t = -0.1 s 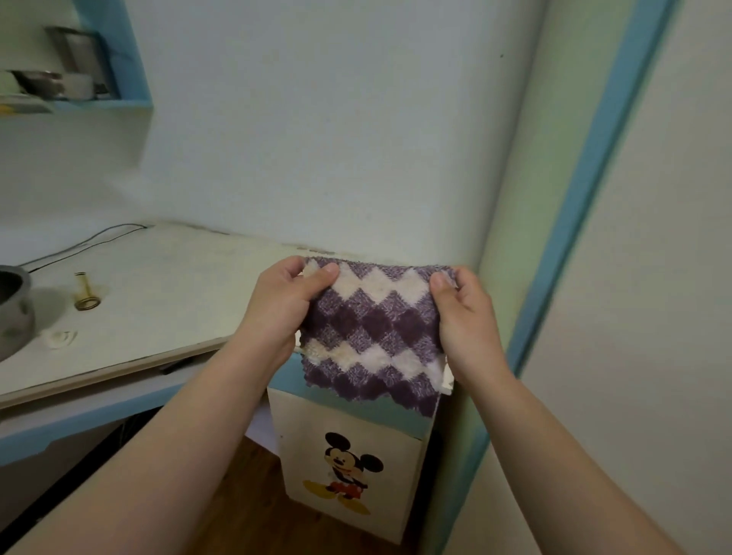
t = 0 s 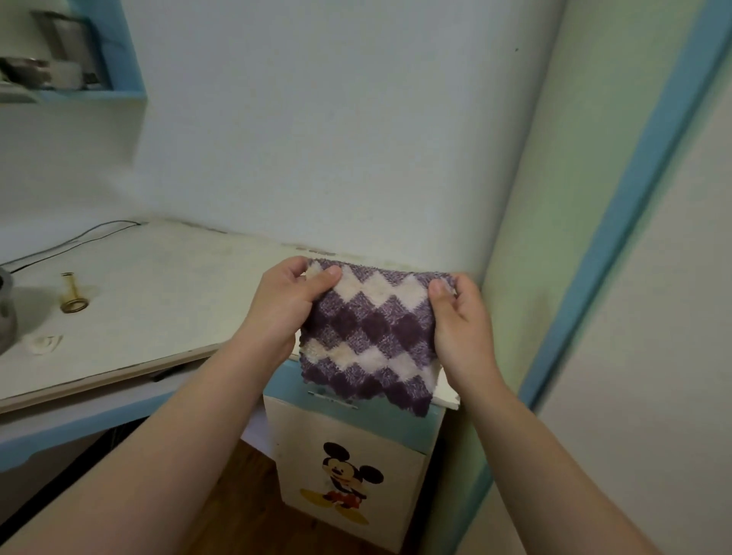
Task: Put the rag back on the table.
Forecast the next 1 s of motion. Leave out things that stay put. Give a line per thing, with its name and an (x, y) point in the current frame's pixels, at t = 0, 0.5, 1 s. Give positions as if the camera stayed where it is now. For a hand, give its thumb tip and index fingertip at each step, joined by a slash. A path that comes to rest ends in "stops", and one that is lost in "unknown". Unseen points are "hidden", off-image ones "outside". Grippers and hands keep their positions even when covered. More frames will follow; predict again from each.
purple and white diamond-patterned rag: (369, 334) (372, 325) (376, 319)
left hand: (339, 266)/(328, 264) (357, 284)/(350, 296) (370, 286)/(361, 290)
right hand: (434, 275)/(430, 292) (415, 296)/(413, 306) (415, 296)/(414, 304)

